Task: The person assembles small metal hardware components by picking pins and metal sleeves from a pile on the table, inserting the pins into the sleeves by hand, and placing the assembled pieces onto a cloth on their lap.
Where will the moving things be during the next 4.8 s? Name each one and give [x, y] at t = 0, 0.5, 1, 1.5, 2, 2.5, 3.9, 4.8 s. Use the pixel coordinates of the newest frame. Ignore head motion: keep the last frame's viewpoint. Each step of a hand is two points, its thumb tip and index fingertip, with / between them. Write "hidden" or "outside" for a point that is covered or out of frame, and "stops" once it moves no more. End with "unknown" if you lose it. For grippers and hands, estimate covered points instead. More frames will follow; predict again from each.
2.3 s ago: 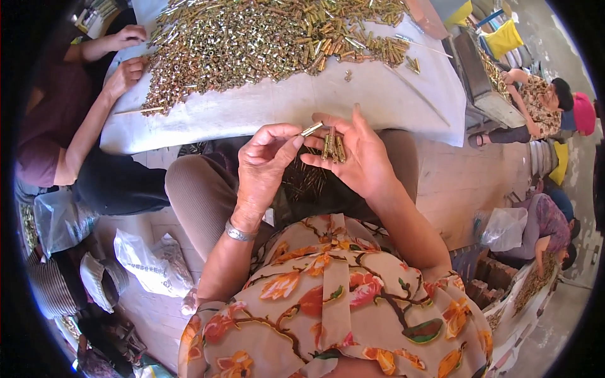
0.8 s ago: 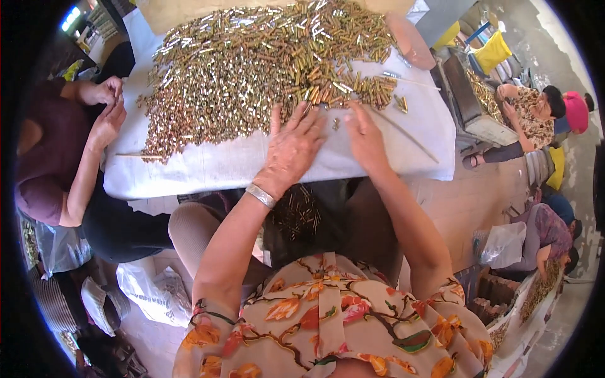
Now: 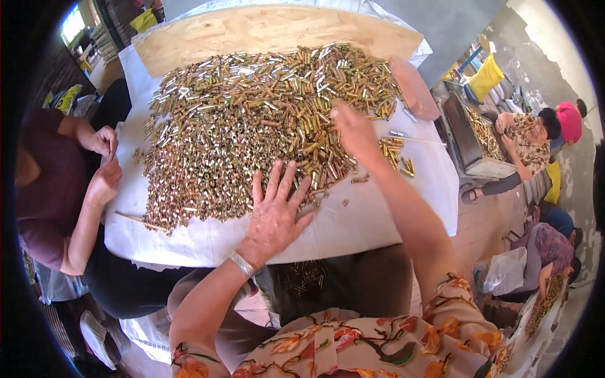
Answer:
left hand: [312, 212]/[308, 180] [317, 217]/[313, 178] [321, 219]/[321, 183] [319, 217]/[318, 180] [320, 217]/[321, 179] [312, 216]/[328, 192] [308, 227]/[318, 211] [285, 198]/[281, 183]
right hand: [334, 112]/[335, 102] [312, 60]/[323, 56] [339, 54]/[340, 48] [252, 66]/[259, 62] [262, 64]/[270, 61] [284, 118]/[280, 111] [277, 151]/[275, 139] [344, 212]/[343, 204]

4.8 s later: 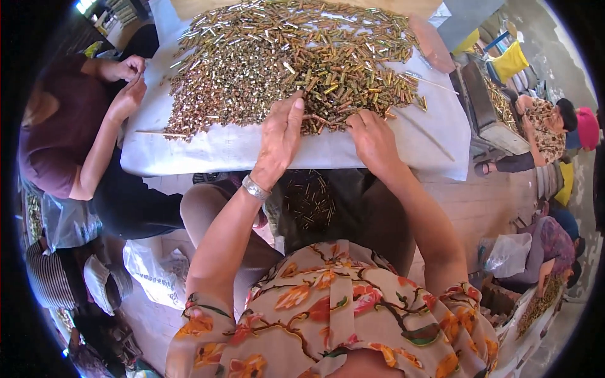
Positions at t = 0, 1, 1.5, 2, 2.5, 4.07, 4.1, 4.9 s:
brass sleeve: hidden [339, 171] [322, 202] [314, 212] [317, 217] [308, 205] [308, 205] [311, 211]
left hand: [301, 105]/[298, 96] [306, 171]/[310, 162] [306, 206]/[304, 191] [306, 219]/[301, 205] [308, 223]/[303, 209] [293, 205]/[301, 198] [293, 204]/[301, 198] [293, 211]/[303, 207]
right hand: [355, 130]/[355, 123] [344, 177]/[336, 165] [333, 205]/[326, 196] [330, 217]/[325, 206] [334, 223]/[327, 212] [322, 204]/[309, 202] [322, 203]/[310, 201] [323, 205]/[314, 209]

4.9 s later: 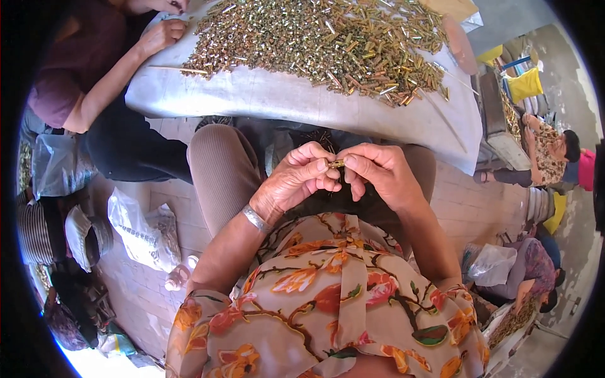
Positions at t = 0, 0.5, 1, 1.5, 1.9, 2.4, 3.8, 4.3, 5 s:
thin wooden stick: [446, 122] [446, 122] [446, 122] [446, 122] [446, 122] [446, 122] [379, 137] [372, 136] [363, 133]
brass sleeve: [337, 163] [331, 156] [341, 149] [360, 126] hidden hidden [344, 110] stops
left hand: [318, 160]/[327, 159] [313, 151]/[323, 152] [325, 144]/[335, 141] [350, 131]/[353, 124] [346, 118]/[348, 112] [343, 119]/[344, 110] [334, 101]/[341, 92] stops
right hand: [352, 158]/[339, 163] [343, 155]/[328, 159] [356, 145]/[342, 151] [368, 119]/[362, 128] [350, 105]/[358, 109] [350, 109]/[357, 110] [404, 158]/[400, 140] [388, 162]/[383, 145] [375, 156]/[372, 138]

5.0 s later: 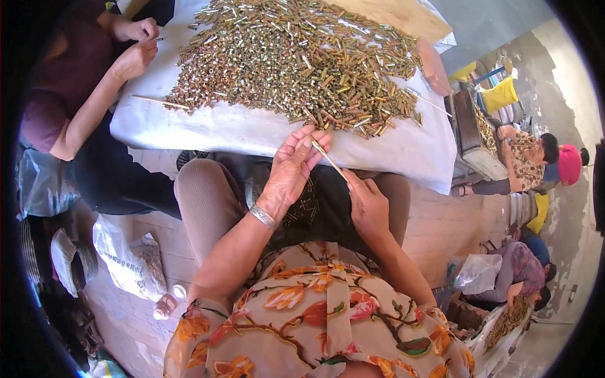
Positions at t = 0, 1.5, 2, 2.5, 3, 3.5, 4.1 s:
thin wooden stick: [337, 169] [337, 168] [418, 148] stops
left hand: [308, 136]/[315, 127] [307, 134]/[312, 124] [316, 142]/[318, 133] [318, 156]/[320, 147] [295, 114]/[294, 103] [317, 123]/[319, 118] [308, 140]/[307, 131]
right hand: [351, 187]/[347, 171] [355, 191]/[351, 174] [353, 162]/[354, 143] [335, 156]/[326, 152] [479, 222]/[454, 254] [438, 198]/[431, 210] [326, 135]/[327, 128]

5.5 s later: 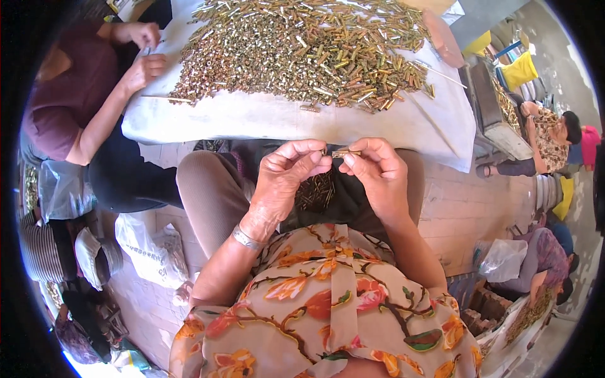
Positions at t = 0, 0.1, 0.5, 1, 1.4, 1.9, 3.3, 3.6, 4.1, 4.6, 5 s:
brass sleeve: [346, 153] [345, 155] [341, 155] [339, 159] [332, 159] [329, 160] [328, 185] [319, 175] [314, 172] hidden hidden
brass sleeve: [310, 109] [310, 109] [310, 109] [310, 109] [310, 109] [310, 109] [310, 109] [310, 109] [310, 109] [304, 107] [341, 124]
left hand: [314, 156]/[321, 145] [315, 157]/[320, 145] [319, 163]/[325, 151] [313, 157]/[318, 152] [319, 164]/[320, 155] [316, 165]/[317, 154] [316, 184]/[321, 178] [306, 176]/[310, 171] [302, 172]/[311, 160] [295, 101]/[296, 93] [298, 104]/[301, 96]
right hand: [352, 158]/[353, 148] [349, 160]/[351, 149] [349, 158]/[348, 150] [347, 163]/[345, 151] [342, 165]/[340, 154] [342, 166]/[340, 154] [341, 171]/[330, 174] [330, 167]/[319, 170] [324, 164]/[317, 172] [313, 114]/[312, 107] [341, 124]/[335, 116]

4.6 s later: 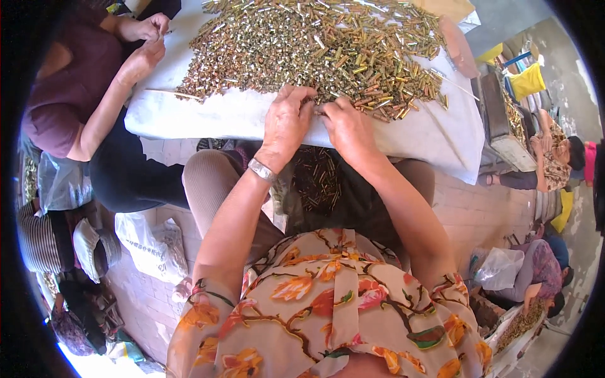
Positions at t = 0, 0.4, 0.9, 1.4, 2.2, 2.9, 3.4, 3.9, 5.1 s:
brass sleeve: [320, 111] [357, 132] [370, 141] [365, 144] [363, 157] [355, 202] [360, 173] hidden hidden
left hand: [310, 103]/[312, 95] [313, 106]/[316, 99] [315, 107]/[322, 98] [318, 105]/[328, 97] [343, 158]/[344, 149] [344, 201]/[350, 194] [347, 173]/[352, 166] [330, 116]/[328, 112] [341, 163]/[344, 158]
right hand: [328, 118]/[327, 111] [357, 131]/[351, 122] [378, 137]/[371, 131] [374, 142]/[368, 136] [371, 163]/[372, 151] [368, 192]/[357, 187] [371, 168]/[360, 169] [379, 120]/[381, 111] [356, 168]/[355, 153]

